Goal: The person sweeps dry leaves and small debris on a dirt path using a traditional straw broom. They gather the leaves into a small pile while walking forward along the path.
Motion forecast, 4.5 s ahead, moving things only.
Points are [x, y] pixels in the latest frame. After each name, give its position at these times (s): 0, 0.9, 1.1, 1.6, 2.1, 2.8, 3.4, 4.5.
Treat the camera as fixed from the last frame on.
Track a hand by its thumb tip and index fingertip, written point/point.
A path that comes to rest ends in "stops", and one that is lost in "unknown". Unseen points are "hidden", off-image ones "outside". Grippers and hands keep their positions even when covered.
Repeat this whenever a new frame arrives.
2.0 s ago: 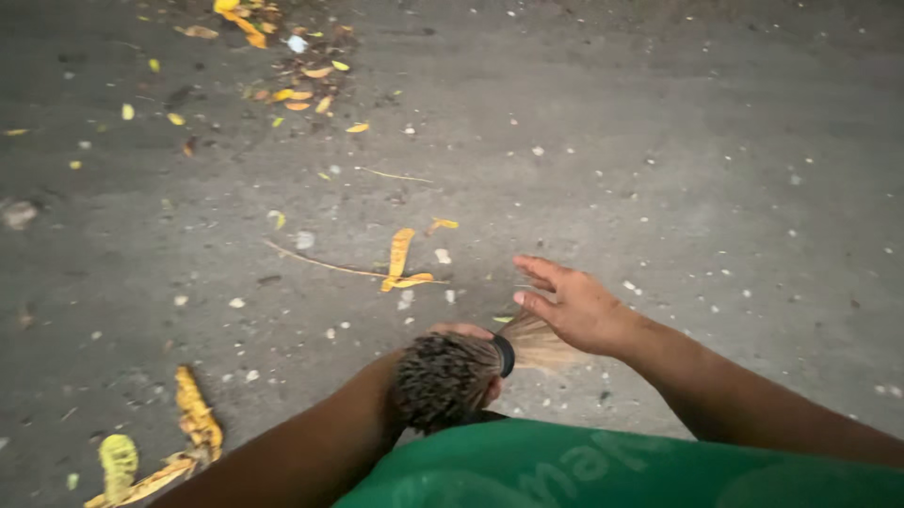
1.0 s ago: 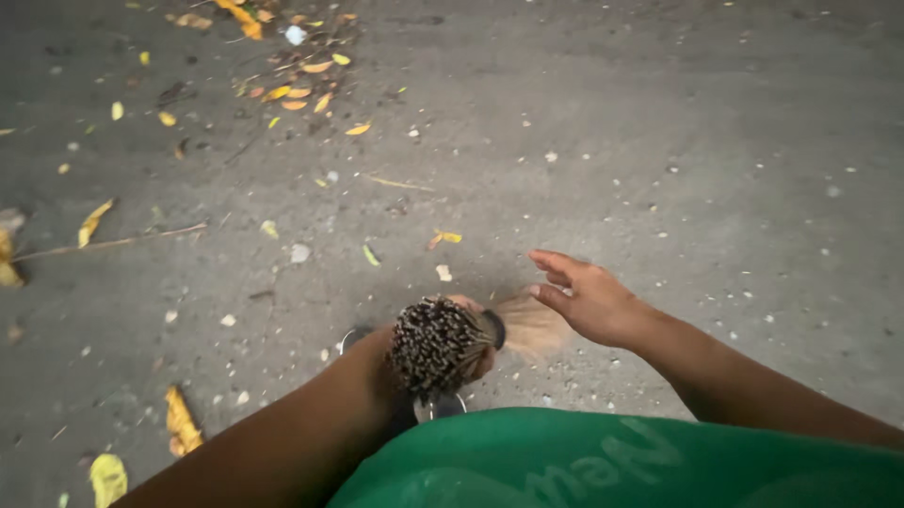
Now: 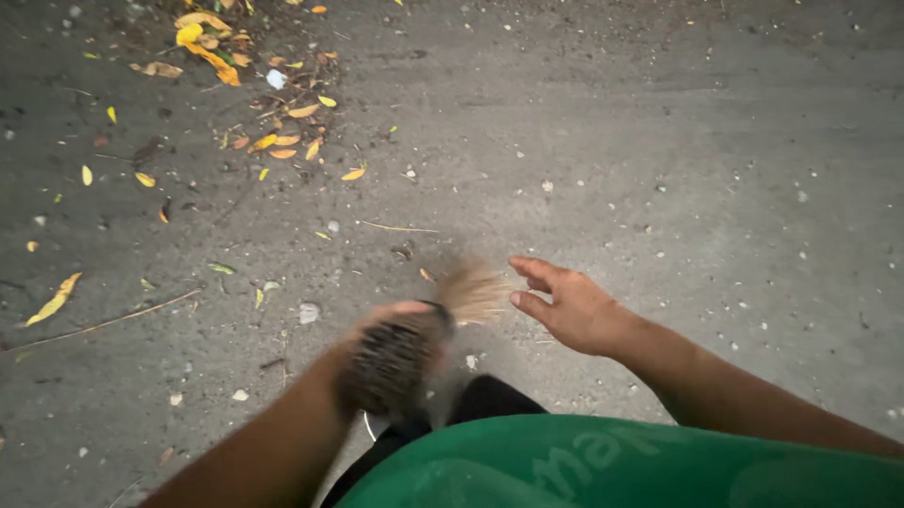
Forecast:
straw broom with black band: [424, 330] [445, 162] [369, 156] [376, 101] [249, 90] [327, 41] outside outside
dry yellow leaves and debris: [254, 92] [254, 92] [254, 92] [254, 92] [254, 92] [254, 92] outside outside
left hand: [408, 317]/[419, 327] [445, 163]/[452, 165] [371, 149]/[379, 155] [378, 89]/[396, 109] [255, 73]/[267, 87] [309, 23]/[327, 38] outside outside
right hand: [516, 297]/[516, 257] [514, 111]/[503, 91] [527, 92]/[516, 75] [484, 62]/[472, 48] outside outside outside outside

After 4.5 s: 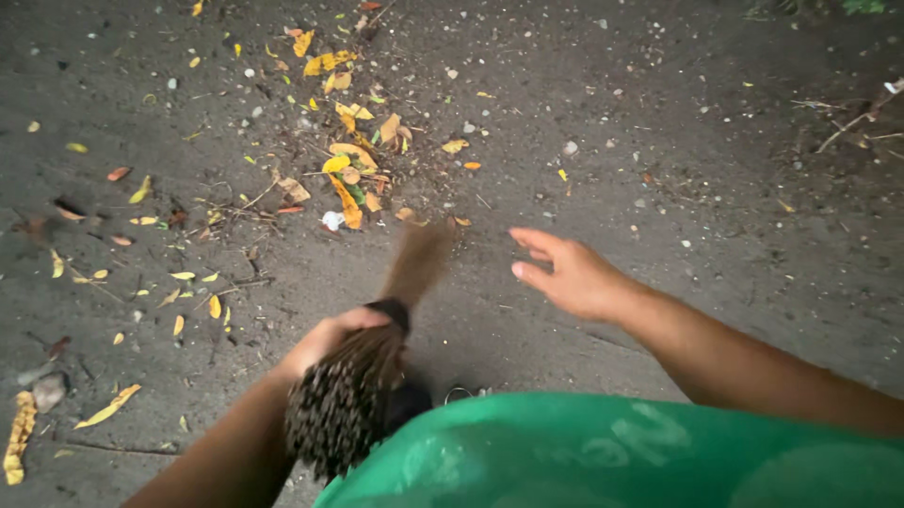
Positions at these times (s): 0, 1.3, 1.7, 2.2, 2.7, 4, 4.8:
straw broom with black band: [379, 333] [297, 237] [271, 203] [407, 167] [340, 110] [373, 49] outside
dry yellow leaves and debris: [339, 176] [261, 142] [244, 85] [301, 35] [317, 6] outside outside
left hand: [380, 316]/[397, 338] [285, 220]/[299, 223] [285, 191]/[307, 212] [400, 159]/[411, 157] [349, 94]/[370, 118] [372, 29]/[385, 43] outside
right hand: [518, 272]/[515, 233] [349, 185]/[352, 115] [368, 94]/[366, 46] [441, 50]/[433, 27] [463, 25]/[452, 4] outside outside

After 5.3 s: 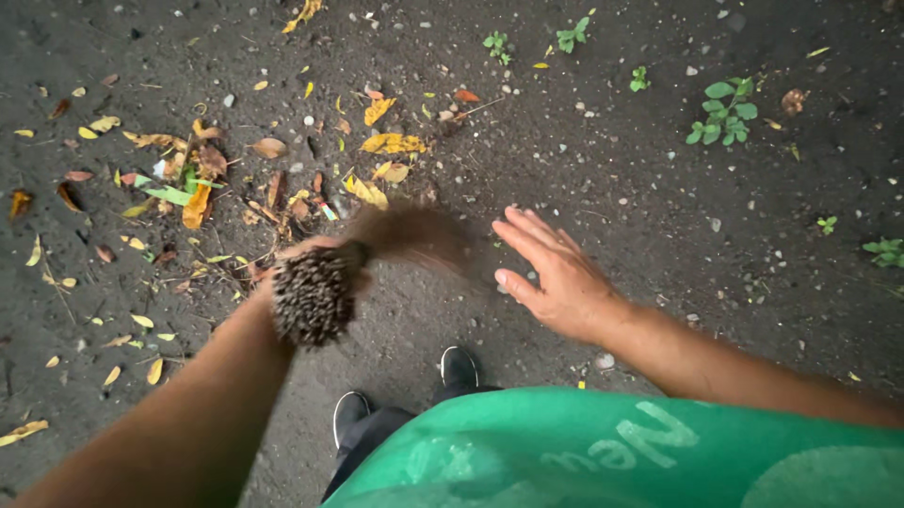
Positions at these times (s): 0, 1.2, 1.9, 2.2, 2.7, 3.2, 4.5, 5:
straw broom with black band: [346, 265] [252, 136] [260, 67] [339, 51] outside outside outside outside
dry yellow leaves and debris: [247, 198] [126, 42] [132, 6] outside outside [199, 153] stops
left hand: [353, 245]/[367, 257] [263, 134]/[277, 152] [276, 55]/[285, 68] [346, 46]/[360, 76] outside outside outside outside
right hand: [504, 277]/[503, 223] [366, 93]/[370, 54] [373, 36]/[379, 7] outside outside outside outside outside

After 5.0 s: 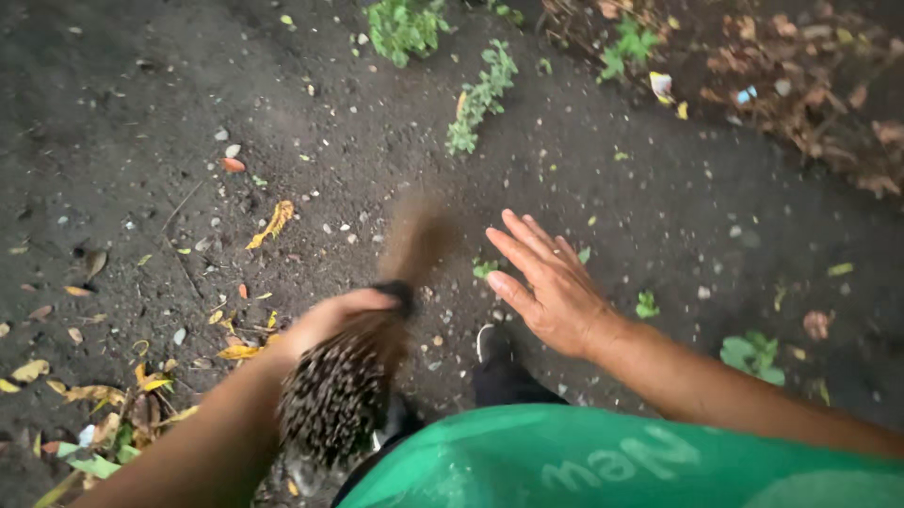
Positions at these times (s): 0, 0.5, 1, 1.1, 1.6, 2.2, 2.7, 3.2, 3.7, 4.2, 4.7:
straw broom with black band: [379, 322] [481, 241] [482, 96] [485, 69] [374, 51] [356, 34] [316, 4] [328, 20] [257, 117] [256, 51] [317, 254]
left hand: [387, 300]/[404, 318] [478, 233]/[493, 243] [493, 85]/[504, 106] [484, 53]/[499, 73] [393, 40]/[409, 52] [353, 21]/[367, 31] outside/[341, 12] [334, 9]/[347, 22] [247, 88]/[271, 105] [241, 38]/[267, 54] [327, 246]/[350, 253]
right hand: [497, 279]/[496, 230] [608, 196]/[595, 158] [570, 125]/[560, 96] [561, 107]/[552, 80] [462, 8]/outside outside outside outside outside outside outside

